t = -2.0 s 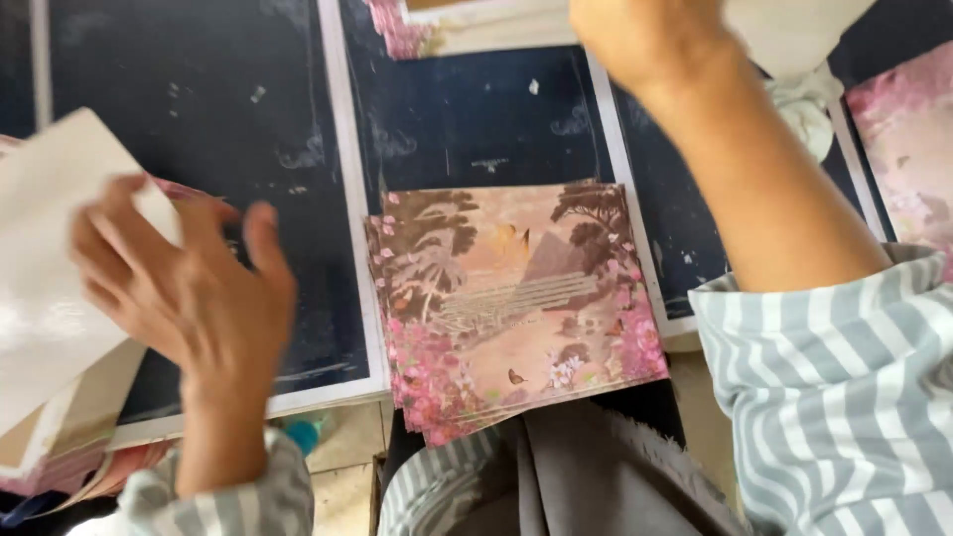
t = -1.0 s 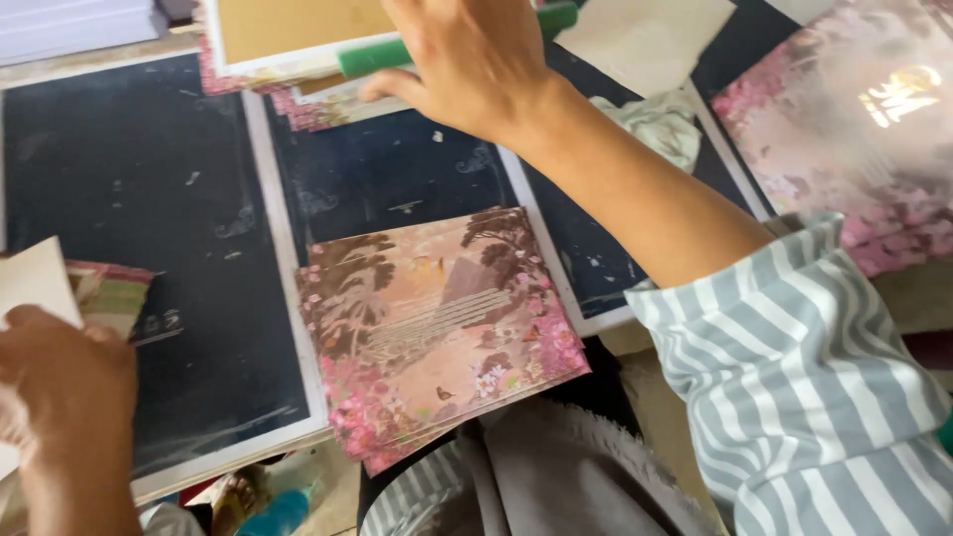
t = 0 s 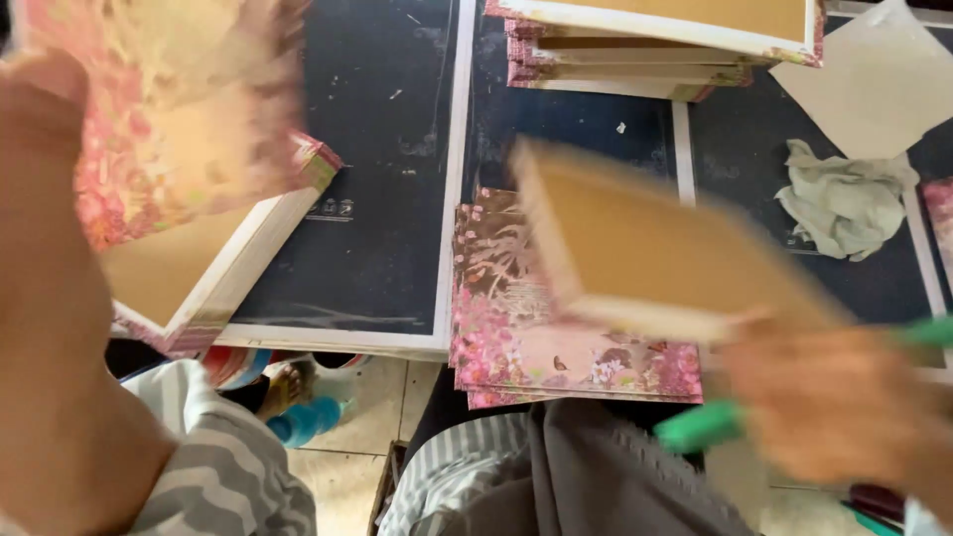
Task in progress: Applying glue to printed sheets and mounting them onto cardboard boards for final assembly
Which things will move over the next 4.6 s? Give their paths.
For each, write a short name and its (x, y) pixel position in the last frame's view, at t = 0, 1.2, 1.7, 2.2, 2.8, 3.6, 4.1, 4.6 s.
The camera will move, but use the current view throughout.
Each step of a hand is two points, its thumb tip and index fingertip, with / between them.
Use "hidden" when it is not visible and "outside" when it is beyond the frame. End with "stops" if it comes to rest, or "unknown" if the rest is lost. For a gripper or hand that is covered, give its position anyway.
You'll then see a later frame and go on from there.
green stick tool: (812, 384) (782, 381) (761, 373) (746, 366) (760, 364) (680, 322) (567, 217) (692, 115)
pink floral printed sheet: (171, 97) (611, 285) (560, 305) (550, 297) (595, 291) (570, 290) stops
pink floral printed sheet: hidden (234, 215) (234, 215) (234, 215) (234, 215) (234, 215) (234, 215) (183, 214)
left hand: (71, 135)/(59, 166) (476, 330)/(460, 332) (466, 339)/(452, 334) (463, 338)/(443, 334) (583, 313)/(563, 236) (624, 388)/(635, 339) (600, 387)/(602, 340) (367, 204)/(297, 192)
right hand: (585, 355)/(613, 288) (717, 362)/(736, 361) (700, 363)/(712, 361) (688, 358)/(701, 357) (704, 359)/(717, 357) (677, 320)/(663, 298) (519, 221)/(499, 197) (686, 88)/(686, 93)

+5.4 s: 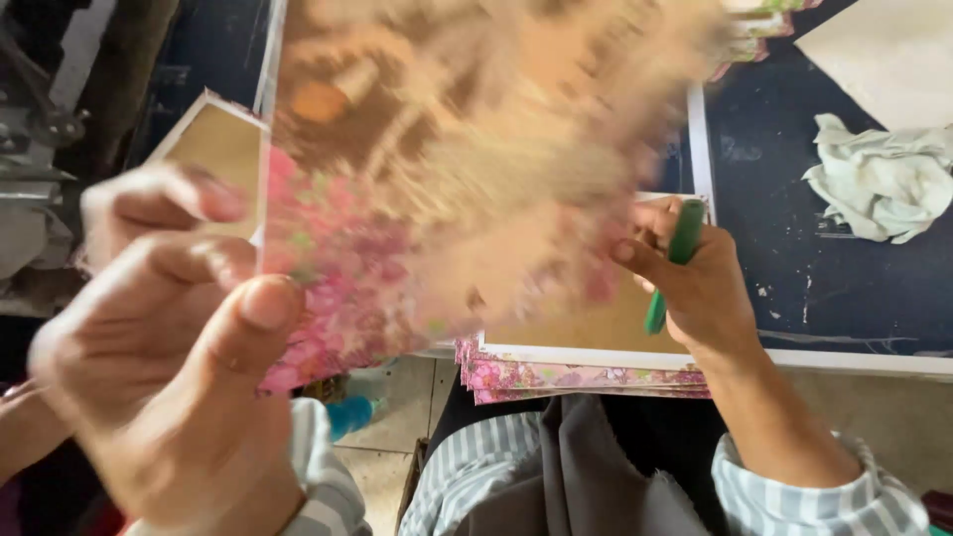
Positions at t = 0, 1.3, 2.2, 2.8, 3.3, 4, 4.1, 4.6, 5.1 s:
green stick tool: (675, 264) (786, 336) (769, 329) (776, 293) (740, 43) (702, 398) (710, 389) (638, 267) (826, 357)
pink floral printed sheet: (462, 164) (598, 278) (599, 279) (593, 272) (583, 286) hidden hidden hidden hidden
pink floral printed sheet: hidden hidden hidden hidden hidden (195, 204) (190, 209) (407, 170) (621, 251)
brown board with white border: hidden hidden hidden hidden (571, 18) (593, 287) (593, 287) (593, 287) hidden
left hand: (281, 283)/(269, 275) (484, 313)/(470, 310) (578, 366)/(589, 289) (580, 267)/(565, 199) (573, 275)/(558, 201) (316, 212)/(292, 196) (291, 213)/(282, 209) (279, 242)/(272, 220) (474, 330)/(466, 330)
right hand: (615, 246)/(689, 270) (712, 325)/(739, 324) (707, 329)/(731, 323) (727, 290)/(746, 292) (713, 67)/(697, 72) (616, 384)/(635, 344) (620, 368)/(646, 327) (591, 243)/(590, 249) (776, 310)/(812, 305)

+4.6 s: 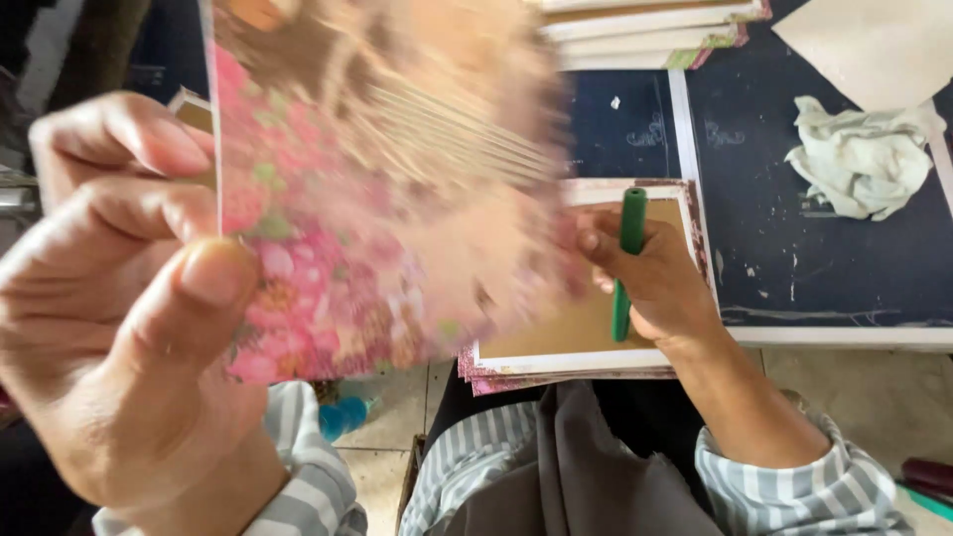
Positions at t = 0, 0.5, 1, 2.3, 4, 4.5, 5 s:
green stick tool: (628, 261) (814, 340) (798, 334) (758, 319) hidden hidden hidden
pink floral printed sheet: (387, 171) (613, 245) (607, 264) (578, 278) (577, 269) stops
pink floral printed sheet: hidden hidden hidden (271, 214) (187, 210) (164, 215) (143, 198)
left hand: (249, 256)/(241, 231) (465, 333)/(456, 332) (467, 334)/(462, 337) (480, 340)/(473, 293) (335, 235)/(264, 239) (261, 228)/(239, 230) (206, 219)/(206, 245)
right hand: (579, 238)/(579, 244) (764, 296)/(798, 290) (732, 312)/(766, 312) (695, 321)/(721, 315) unknown

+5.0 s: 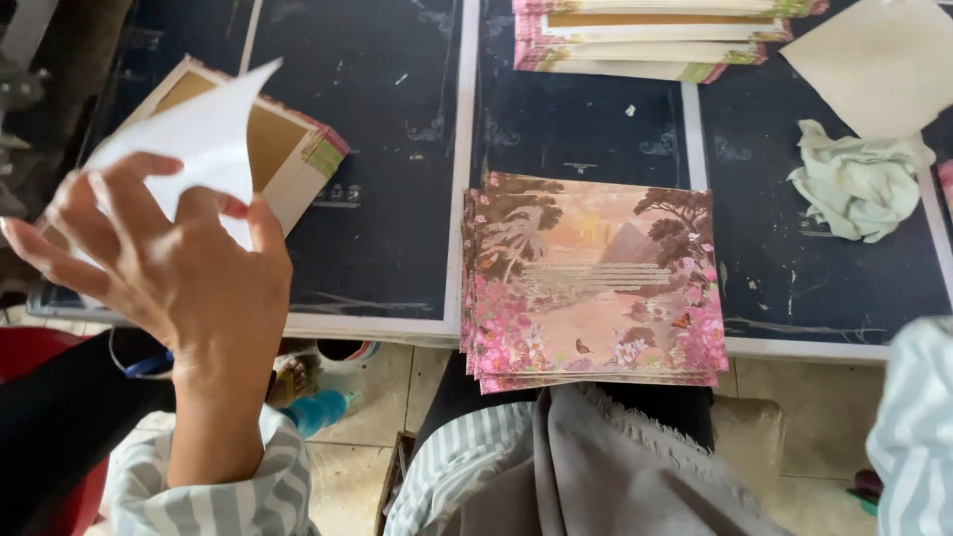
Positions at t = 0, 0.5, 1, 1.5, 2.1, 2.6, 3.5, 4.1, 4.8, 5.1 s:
green stick tool: hidden (723, 262) (807, 317) (801, 353) (774, 299) (761, 282) (742, 281) (754, 302) (838, 92) (775, 37)
pink floral printed sheet: (179, 171) (397, 183) (622, 223) (620, 264) (595, 266) (592, 264) (585, 279) (588, 268) (587, 289) (587, 289)
left hand: (228, 199)/(227, 226) (419, 340)/(370, 308) (448, 319)/(427, 324) (491, 334)/(476, 337) (488, 330)/(471, 325) (498, 328)/(499, 297) (612, 338)/(612, 237) (634, 344)/(647, 264) (631, 351)/(637, 281) (618, 339)/(620, 285)

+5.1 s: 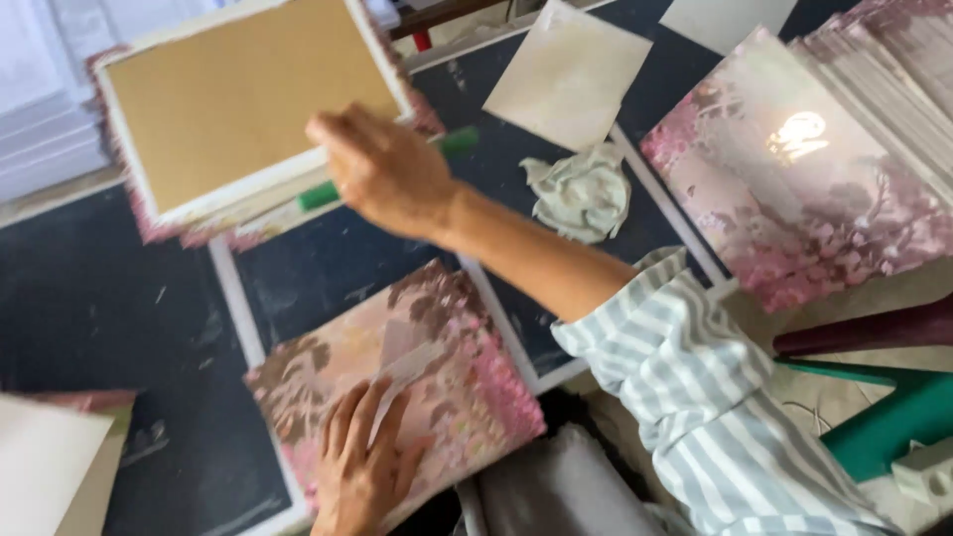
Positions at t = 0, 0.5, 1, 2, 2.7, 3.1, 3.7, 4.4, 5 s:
green stick tool: (390, 170) (393, 118) (395, 212) (400, 427) (417, 503) (440, 418) (590, 351) (562, 366) (572, 364)
pink floral printed sheet: (37, 469) (37, 469) (37, 469) (209, 313) (269, 376) (254, 369) (447, 339) (425, 371) (428, 363)
brown board with white border: (250, 101) (230, 106) (252, 210) (312, 501) (312, 501) (312, 501) hidden hidden hidden
left hand: (428, 437)/(405, 394) (401, 434)/(382, 405) (262, 387)/(238, 389) outside outside outside (326, 526)/outside (327, 528)/(315, 535) (360, 490)/(346, 449)
right hand: (340, 137)/(322, 142) (311, 169)/(314, 88) unknown

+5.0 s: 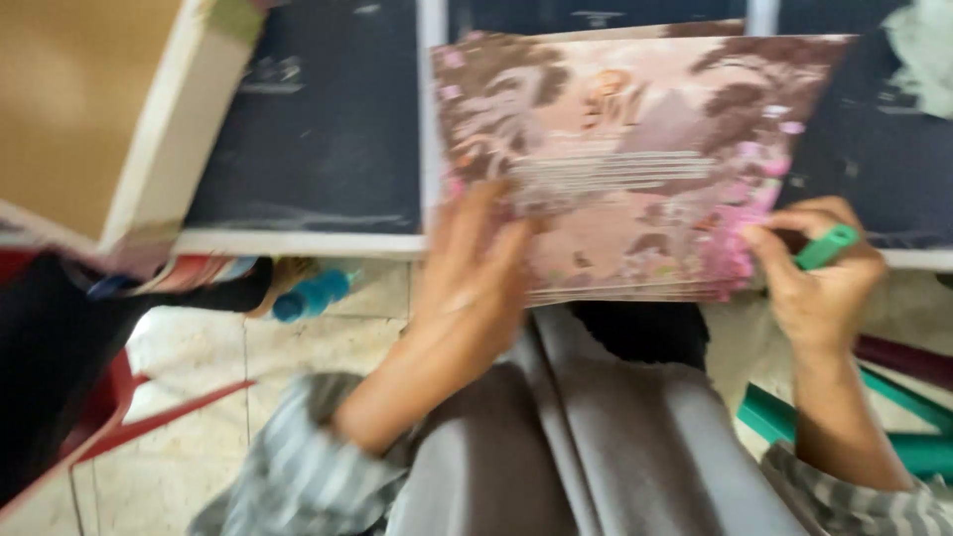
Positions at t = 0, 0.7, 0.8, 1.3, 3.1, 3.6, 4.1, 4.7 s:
green stick tool: (816, 256) (824, 263) (819, 260) (813, 258) hidden hidden (793, 227) (945, 242)
pink floral printed sheet: (618, 167) (607, 164) (601, 168) (594, 173) (589, 191) (589, 191) hidden hidden
pink floral printed sheet: hidden hidden hidden hidden (42, 100) outside hidden (716, 62)
left hand: (519, 265)/(535, 213) (642, 269)/(640, 186) (630, 271)/(638, 191) (620, 268)/(635, 189) (261, 97)/(187, 83) outside outside/(164, 431) (488, 155)/(480, 164)
right hand: (747, 223)/(765, 228) (750, 236)/(776, 225) (747, 240)/(768, 228) (733, 245)/(748, 234) unknown

